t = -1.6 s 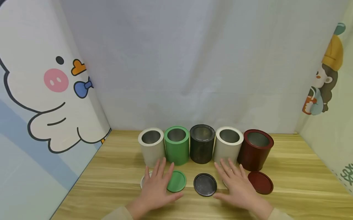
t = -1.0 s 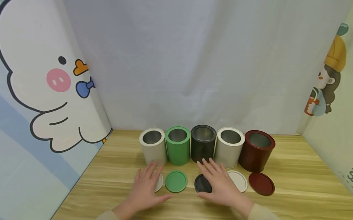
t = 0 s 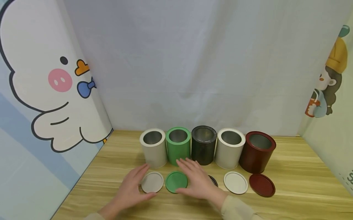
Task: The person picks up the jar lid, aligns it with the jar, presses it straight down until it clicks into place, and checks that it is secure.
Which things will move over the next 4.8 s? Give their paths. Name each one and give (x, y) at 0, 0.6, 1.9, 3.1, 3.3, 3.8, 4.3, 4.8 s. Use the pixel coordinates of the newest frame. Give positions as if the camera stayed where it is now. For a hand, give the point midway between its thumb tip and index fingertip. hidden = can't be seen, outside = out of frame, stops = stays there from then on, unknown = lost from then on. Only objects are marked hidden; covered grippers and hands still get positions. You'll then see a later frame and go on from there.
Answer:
off-white round jar lid: (152, 183) (152, 183) (152, 183) (152, 182) (152, 181) (153, 176) (153, 170) (154, 164)
left hand: (153, 175) (149, 175) (148, 178) (147, 179) (148, 178) (148, 173) (148, 167) (148, 161)
right hand: (174, 171) (164, 172) (157, 176) (156, 178) (156, 176) (157, 171) (157, 166) (157, 160)

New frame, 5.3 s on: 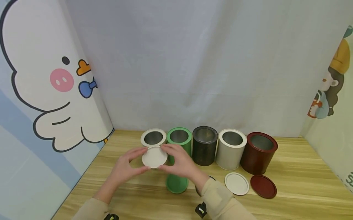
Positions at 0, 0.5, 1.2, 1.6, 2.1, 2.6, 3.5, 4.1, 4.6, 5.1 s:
off-white round jar lid: (154, 157) (154, 151) (153, 141) (153, 138) stops
left hand: (149, 155) (148, 150) (147, 140) (148, 138) stops
right hand: (159, 154) (158, 149) (158, 140) (158, 137) stops

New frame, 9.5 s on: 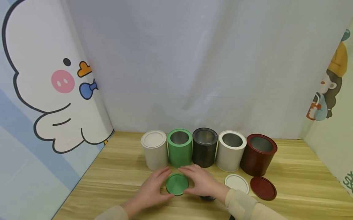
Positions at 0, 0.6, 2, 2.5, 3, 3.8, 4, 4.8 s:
green round jar lid: (177, 185) (177, 185) (177, 185) (177, 186) (179, 182) (181, 171) (181, 168) (182, 156)
left hand: (170, 178) (174, 181) (172, 180) (172, 181) (173, 178) (174, 168) (174, 165) (174, 154)
right hand: (179, 176) (180, 177) (179, 180) (180, 180) (181, 176) (183, 167) (184, 164) (185, 153)

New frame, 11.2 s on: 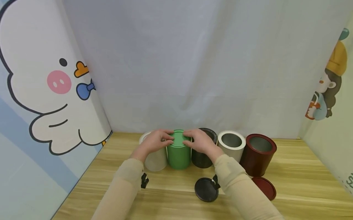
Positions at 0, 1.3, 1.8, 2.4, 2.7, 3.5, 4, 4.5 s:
left hand: (172, 139) (174, 143) (182, 151) (191, 167) (193, 174) (197, 179) (198, 182) (198, 184)
right hand: (181, 136) (191, 143) (200, 151) (204, 165) (207, 171) (208, 180) (207, 183) (207, 185)

